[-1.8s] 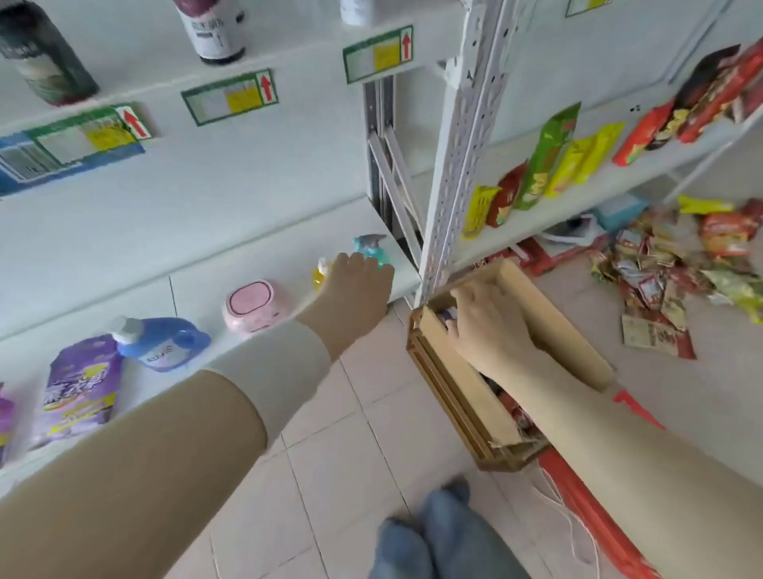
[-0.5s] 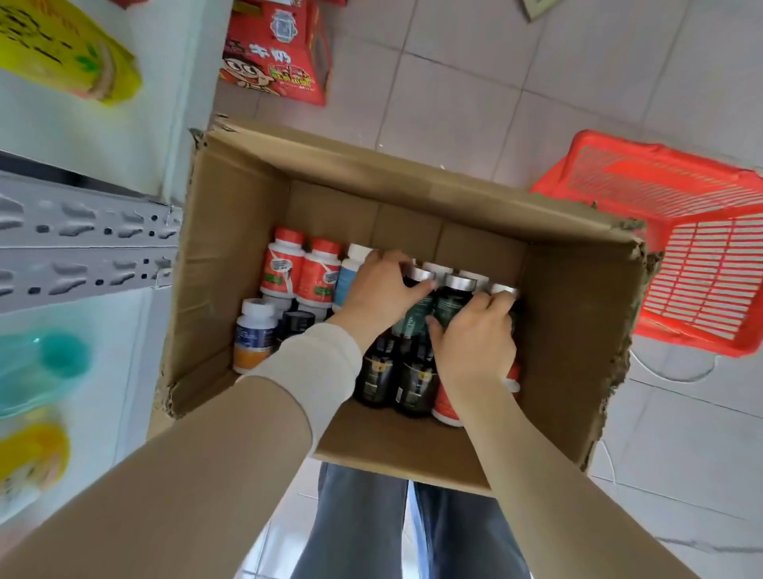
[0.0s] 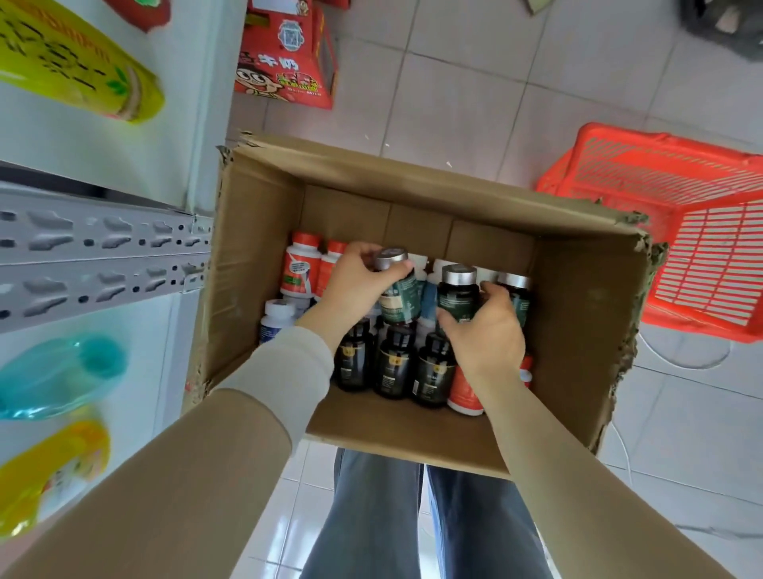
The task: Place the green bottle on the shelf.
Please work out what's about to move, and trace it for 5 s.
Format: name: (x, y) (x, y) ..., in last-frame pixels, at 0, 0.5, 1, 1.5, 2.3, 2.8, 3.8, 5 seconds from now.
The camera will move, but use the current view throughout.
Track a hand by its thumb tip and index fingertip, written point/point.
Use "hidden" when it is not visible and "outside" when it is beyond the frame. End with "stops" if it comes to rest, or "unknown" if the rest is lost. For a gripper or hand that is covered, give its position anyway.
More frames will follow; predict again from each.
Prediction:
green bottle with silver cap: (398, 290) (356, 414) hidden hidden hidden hidden hidden hidden
green bottle with silver cap: (458, 296) (492, 402) hidden hidden hidden hidden hidden hidden
left hand: (411, 259)/(386, 250) (339, 346)/(358, 356) unknown
right hand: (441, 303)/(484, 280) (468, 408)/(459, 384) unknown

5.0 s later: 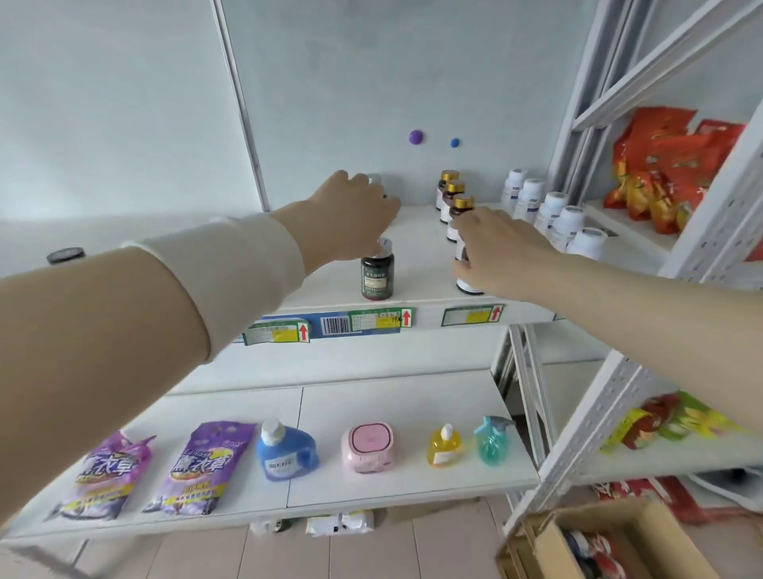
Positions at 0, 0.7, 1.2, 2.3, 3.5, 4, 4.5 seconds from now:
left hand: (385, 233)/(387, 200) (578, 571)/(584, 533) outside outside outside (667, 574)/(660, 572) outside
right hand: (456, 253)/(462, 232) outside outside outside outside outside outside

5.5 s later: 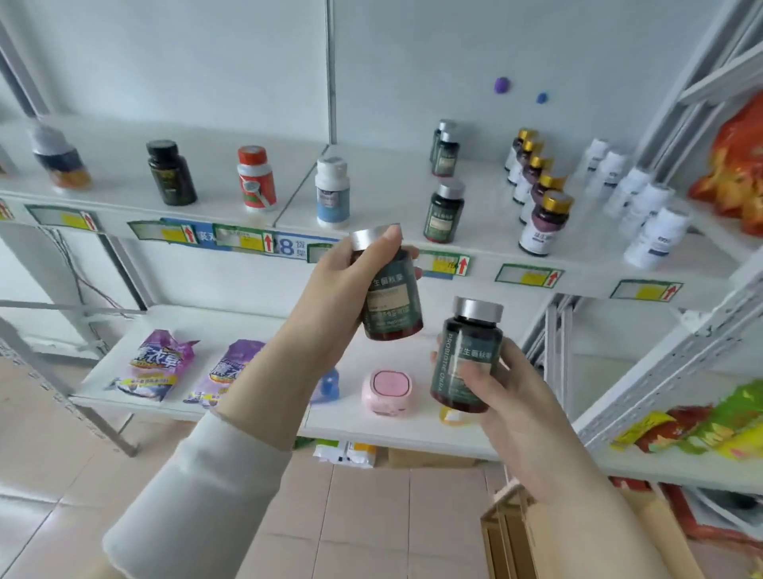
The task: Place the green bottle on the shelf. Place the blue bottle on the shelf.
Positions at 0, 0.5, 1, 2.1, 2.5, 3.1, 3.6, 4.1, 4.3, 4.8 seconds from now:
green bottle with silver cap: (387, 284) (455, 105) (445, 145) (447, 161) stops
green bottle with silver cap: (467, 356) (531, 144) (466, 148) (453, 184) stops
left hand: (396, 232)/(406, 243) (477, 67)/(469, 74) (458, 135)/(450, 130) (464, 114)/(454, 92) (493, 192)/(492, 160) (543, 421)/(546, 390) outside/(609, 564) outside outside outside
right hand: (464, 379)/(449, 334) (517, 152)/(523, 126) (452, 158)/(461, 132) (484, 151)/(492, 131) (526, 224)/(533, 198) (582, 469)/(598, 444) outside outside outside outside

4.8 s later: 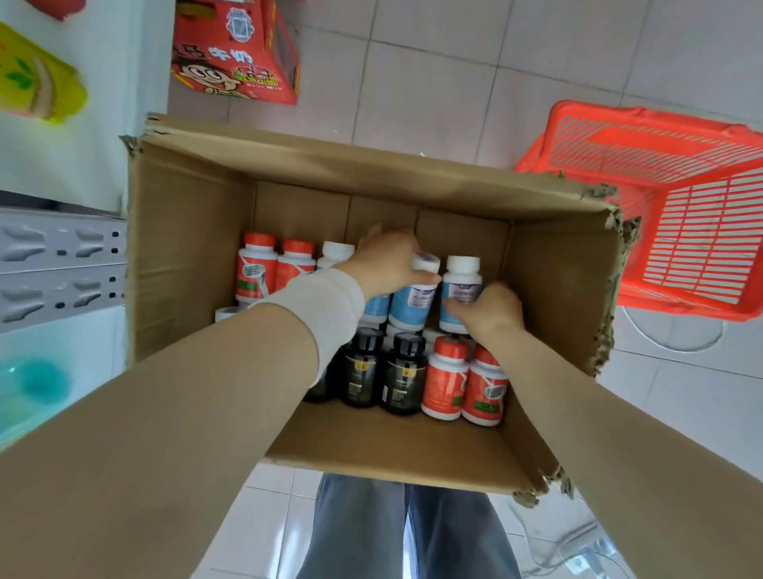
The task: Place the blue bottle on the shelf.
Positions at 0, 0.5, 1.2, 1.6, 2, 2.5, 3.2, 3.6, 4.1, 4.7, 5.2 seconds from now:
white bottle with blue label: (414, 294) (369, 395) hidden hidden hidden hidden hidden hidden hidden hidden hidden
white bottle with blue label: (459, 294) (496, 365) hidden hidden hidden hidden hidden hidden hidden hidden hidden
left hand: (439, 277)/(415, 253) (360, 358)/(347, 316) unknown
right hand: (446, 299)/(470, 296) (464, 375)/(481, 344) unknown

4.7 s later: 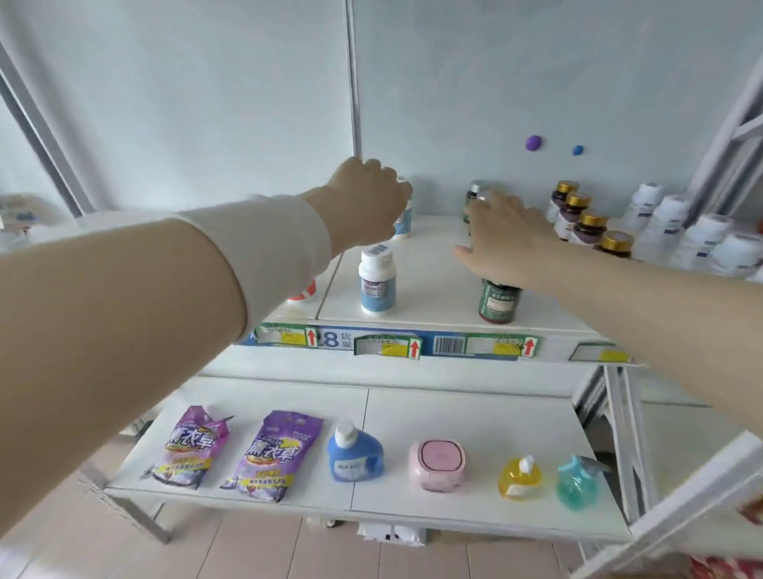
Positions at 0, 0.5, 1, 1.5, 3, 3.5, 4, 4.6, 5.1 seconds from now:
white bottle with blue label: outside outside outside outside outside outside outside (392, 523) (382, 224)
white bottle with blue label: outside outside outside outside outside outside outside outside (478, 260)
left hand: (392, 216)/(397, 185) (467, 415)/(471, 379) outside outside outside outside outside (419, 472)/(422, 468) (401, 192)/(406, 193)
right hand: (453, 243)/(473, 214) (523, 443)/(541, 404) outside outside outside outside outside outside/(469, 547) (459, 276)/(463, 242)

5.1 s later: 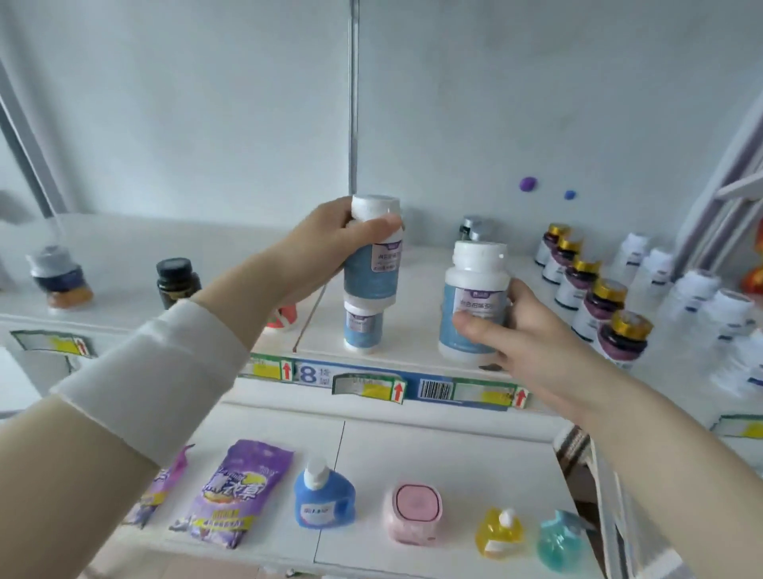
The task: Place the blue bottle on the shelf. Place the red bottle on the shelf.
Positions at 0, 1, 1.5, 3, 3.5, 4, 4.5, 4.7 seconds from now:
white bottle with blue label: (475, 301) (378, 274) (379, 281) hidden hidden hidden hidden hidden
left hand: (397, 221)/(401, 223) (397, 249)/(390, 238) (401, 253)/(399, 237) outside outside outside outside outside
right hand: (455, 318)/(459, 279) (365, 297)/(370, 260) (368, 302)/(374, 270) outside outside outside outside outside

